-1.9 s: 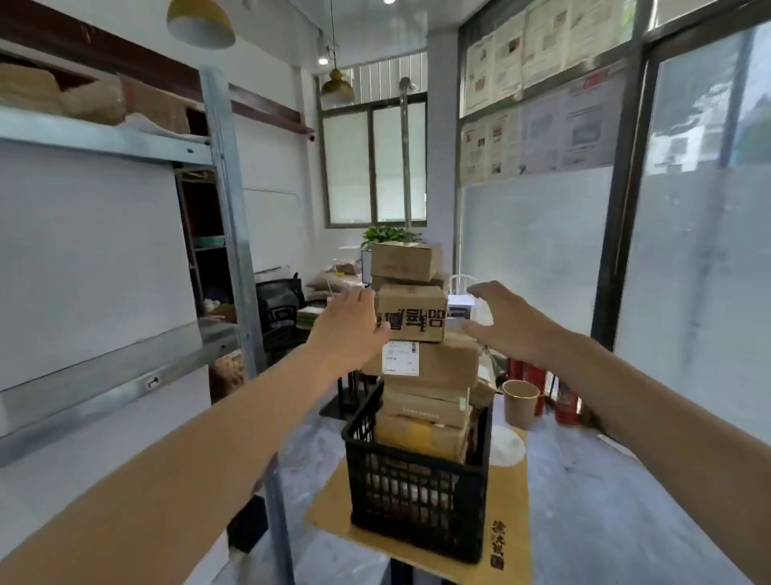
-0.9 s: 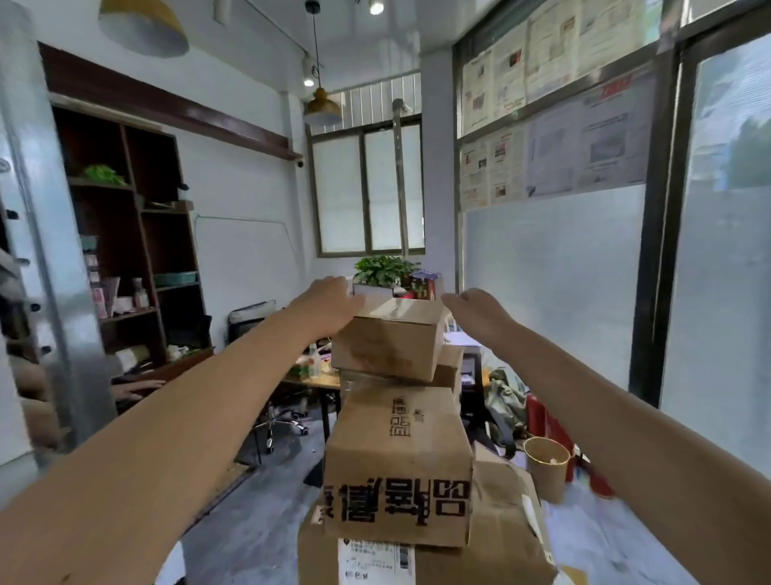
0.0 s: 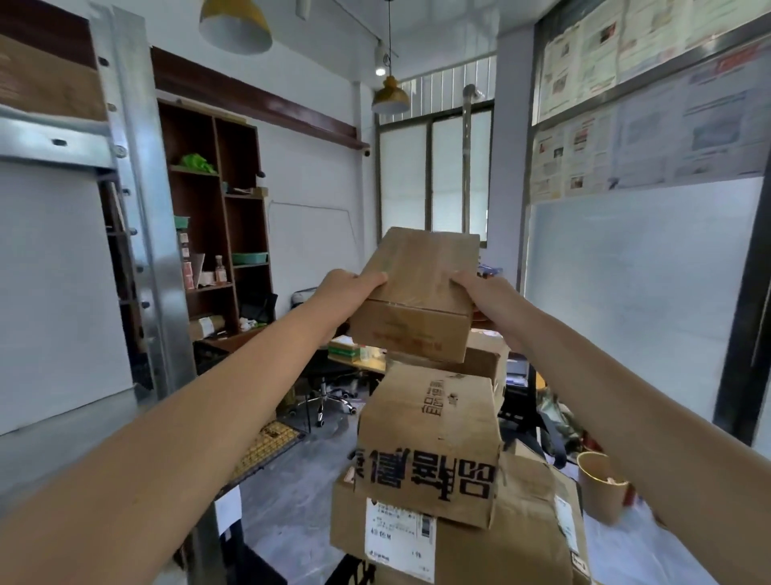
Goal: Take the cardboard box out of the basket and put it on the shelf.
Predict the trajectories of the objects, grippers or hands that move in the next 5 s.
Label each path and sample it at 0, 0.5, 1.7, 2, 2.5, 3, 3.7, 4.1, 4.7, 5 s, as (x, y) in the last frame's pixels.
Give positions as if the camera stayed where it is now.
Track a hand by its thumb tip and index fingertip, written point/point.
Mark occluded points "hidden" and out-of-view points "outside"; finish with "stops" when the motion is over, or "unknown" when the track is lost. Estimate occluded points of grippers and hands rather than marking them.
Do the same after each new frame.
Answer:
cardboard box with red and green print: (417, 293) (51, 347) hidden hidden hidden hidden hidden hidden hidden hidden
left hand: (385, 269)/(378, 287) outside unknown
right hand: (447, 272)/(449, 292) (134, 328)/(147, 293) unknown

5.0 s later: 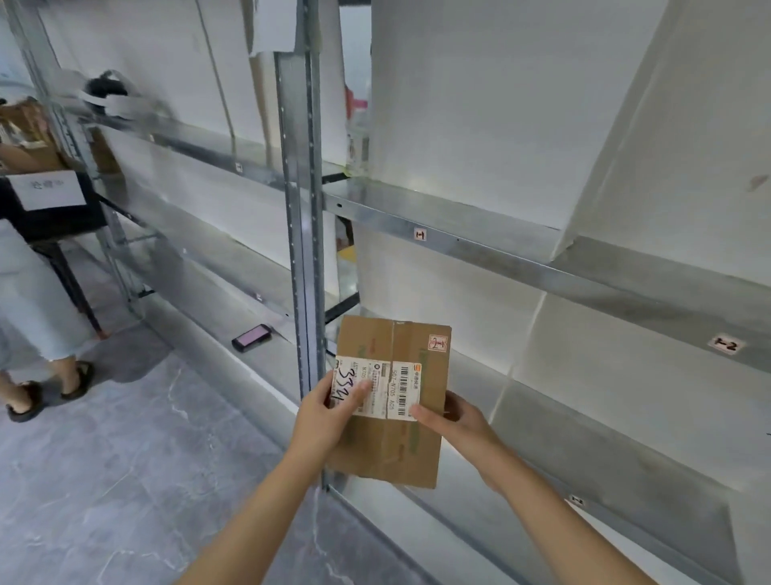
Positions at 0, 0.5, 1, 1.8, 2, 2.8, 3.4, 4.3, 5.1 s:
cardboard box with red and green print: (389, 399) (354, 347) (379, 315) (382, 311) (386, 316) (375, 315) stops
left hand: (370, 382)/(360, 374) (333, 330)/(330, 321) (345, 318)/(351, 305) (349, 319)/(351, 296) (350, 325)/(354, 304) (350, 339)/(348, 339) (627, 480)/(629, 454) unknown
right hand: (410, 404)/(415, 391) (363, 356)/(385, 349) (380, 326)/(403, 317) (376, 338)/(404, 318) (382, 344)/(404, 327) (378, 353)/(402, 355) (617, 484)/(666, 479) unknown

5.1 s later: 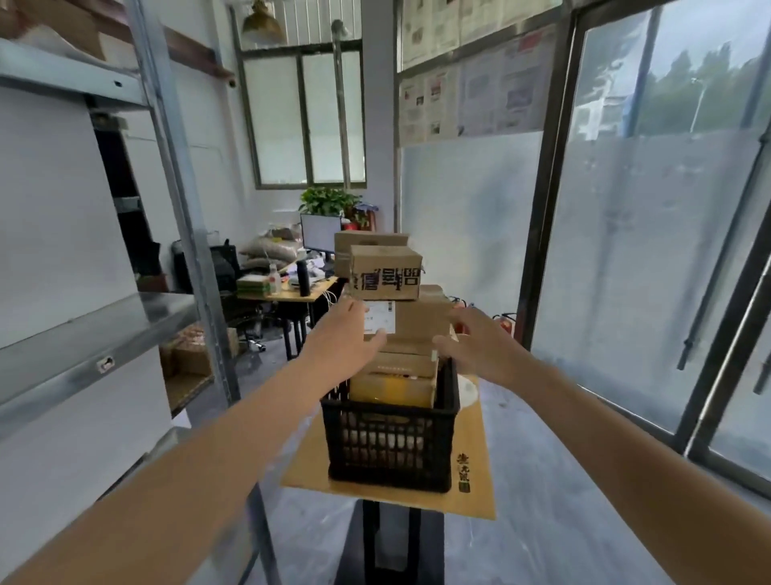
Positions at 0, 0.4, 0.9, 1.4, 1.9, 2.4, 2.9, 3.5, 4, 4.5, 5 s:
small cardboard box with bold black characters: (385, 273) (385, 273) (388, 271) (372, 240) (220, 334) outside hidden hidden hidden hidden hidden
left hand: (385, 326)/(367, 302) (368, 253)/(357, 255) (358, 248)/(357, 266) (345, 233)/(340, 238) (178, 369)/(167, 352) unknown
right hand: (430, 340)/(437, 323) (424, 253)/(429, 263) (406, 252)/(405, 270) (396, 238)/(387, 246) (271, 293)/(248, 323) outside unknown

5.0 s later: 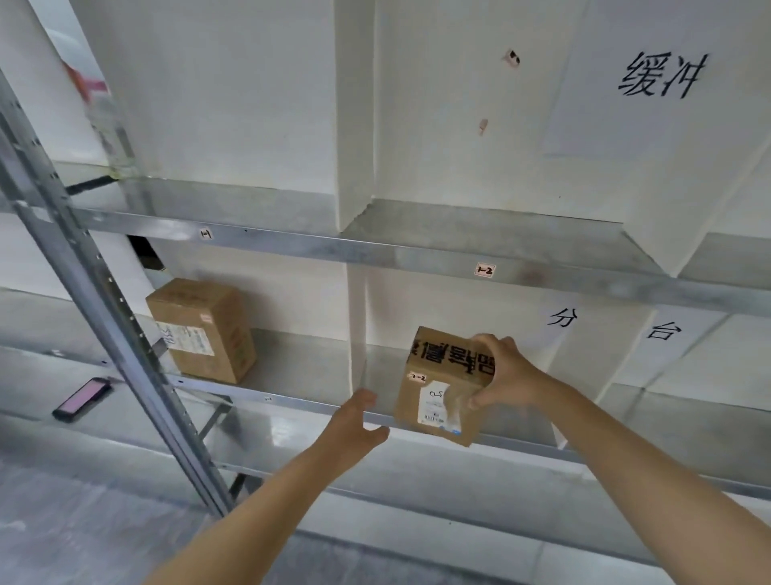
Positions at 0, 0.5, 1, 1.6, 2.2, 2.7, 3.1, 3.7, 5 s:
small cardboard box with bold black characters: (445, 385) (425, 369) (413, 373) stops
left hand: (386, 425)/(377, 399) (393, 397)/(392, 369) (384, 393)/(384, 367) (370, 368)/(372, 356) (559, 392)/(563, 352) outside unknown
right hand: (467, 405)/(466, 344) (445, 388)/(447, 333) (425, 389)/(445, 341) (466, 406)/(477, 372) (597, 431)/(623, 382) outside unknown

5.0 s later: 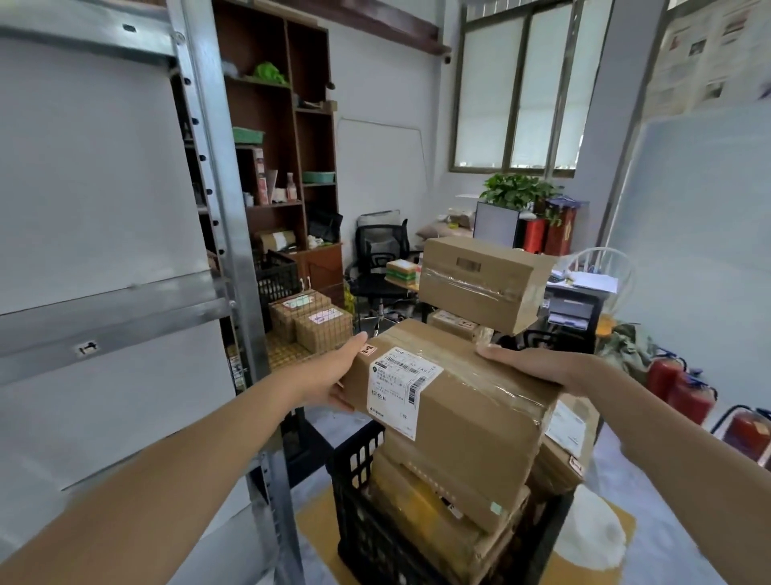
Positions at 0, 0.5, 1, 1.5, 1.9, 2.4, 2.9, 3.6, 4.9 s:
long taped cardboard box with white label: (448, 416) (394, 383) (178, 482) outside hidden hidden hidden outside outside
left hand: (369, 334)/(370, 364) (317, 287)/(336, 314) outside/(69, 451) outside unknown
right hand: (477, 350)/(491, 379) (431, 344)/(424, 356) (206, 487)/(225, 465) outside unknown

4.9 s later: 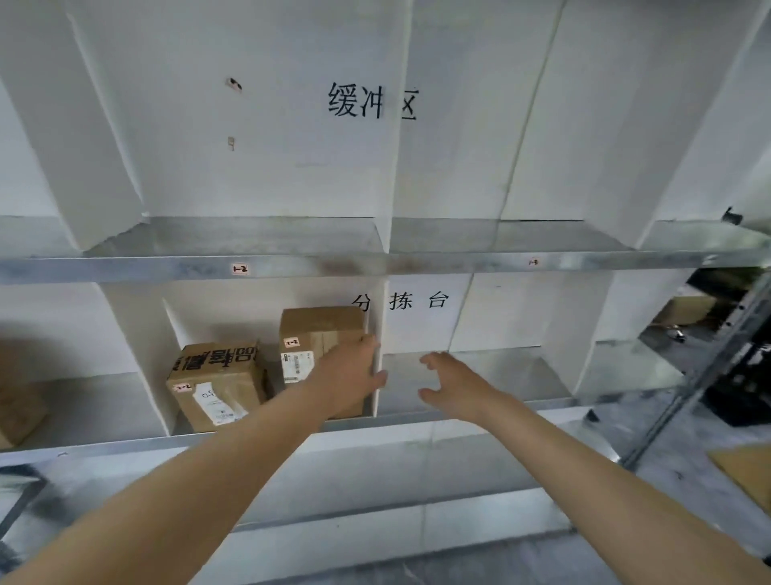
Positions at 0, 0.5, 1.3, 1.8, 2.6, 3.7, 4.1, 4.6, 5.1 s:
cardboard box with barcode and green handwriting: outside outside outside outside outside outside outside outside (768, 341)
left hand: (382, 372)/(379, 346) (669, 412)/(649, 358) outside outside outside outside outside (753, 280)/(747, 298) (678, 312)/(670, 334)
right hand: (419, 389)/(422, 359) (716, 414)/(730, 363) outside outside outside outside outside outside outside

